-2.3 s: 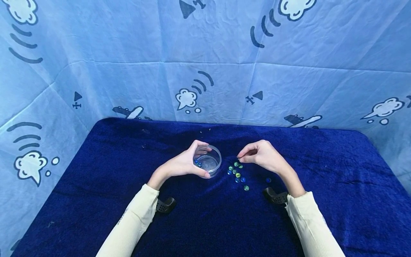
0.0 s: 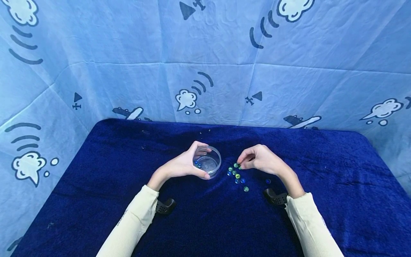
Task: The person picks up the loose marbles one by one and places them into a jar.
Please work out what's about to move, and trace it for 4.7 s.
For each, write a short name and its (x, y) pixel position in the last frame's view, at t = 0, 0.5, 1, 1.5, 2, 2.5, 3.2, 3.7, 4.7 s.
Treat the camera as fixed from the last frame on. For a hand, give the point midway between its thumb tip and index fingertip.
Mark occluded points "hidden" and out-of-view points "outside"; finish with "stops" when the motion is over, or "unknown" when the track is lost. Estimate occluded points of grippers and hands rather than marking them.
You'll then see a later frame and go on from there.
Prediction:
green glass marble: (240, 167) (239, 167) (239, 167) (239, 167) (239, 164) (234, 161) (222, 159) (220, 155) (214, 159)
right hand: (247, 166) (248, 167) (247, 168) (247, 167) (247, 165) (243, 161) (230, 158) (228, 155) (223, 158)

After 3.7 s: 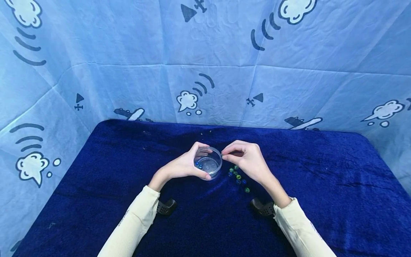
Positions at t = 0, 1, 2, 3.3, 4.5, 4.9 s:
green glass marble: (222, 156) (215, 160) (212, 168) (201, 164) hidden hidden
right hand: (229, 156) (224, 159) (223, 161) (223, 160) (239, 152) (241, 155)

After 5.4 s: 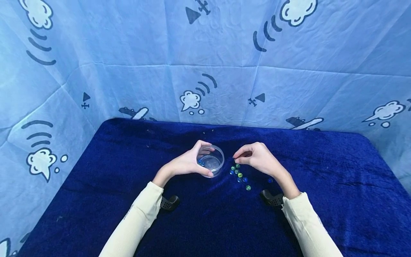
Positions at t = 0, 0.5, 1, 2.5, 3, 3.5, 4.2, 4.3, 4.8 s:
green glass marble: (238, 166) (235, 164) (235, 165) (235, 159) (233, 156) (229, 153) (225, 154) (224, 154) (220, 154)
right hand: (243, 160) (244, 163) (245, 164) (244, 159) (242, 155) (238, 152) (234, 153) (233, 153) (229, 153)

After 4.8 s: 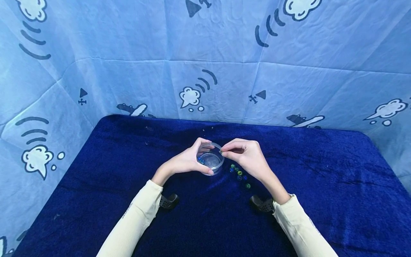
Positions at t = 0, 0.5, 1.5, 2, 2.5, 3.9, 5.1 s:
green glass marble: (220, 152) (219, 152) (219, 152) (219, 153) (218, 153) (204, 161) hidden

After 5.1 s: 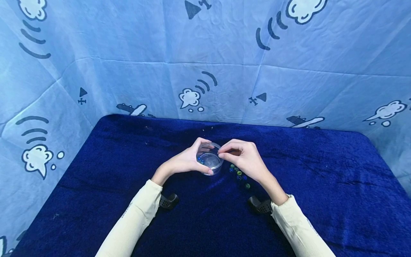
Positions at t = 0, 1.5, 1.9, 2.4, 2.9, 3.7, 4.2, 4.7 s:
right hand: (226, 154) (228, 153) (229, 152) (232, 150) (237, 149) (238, 163) (238, 164) (239, 166)

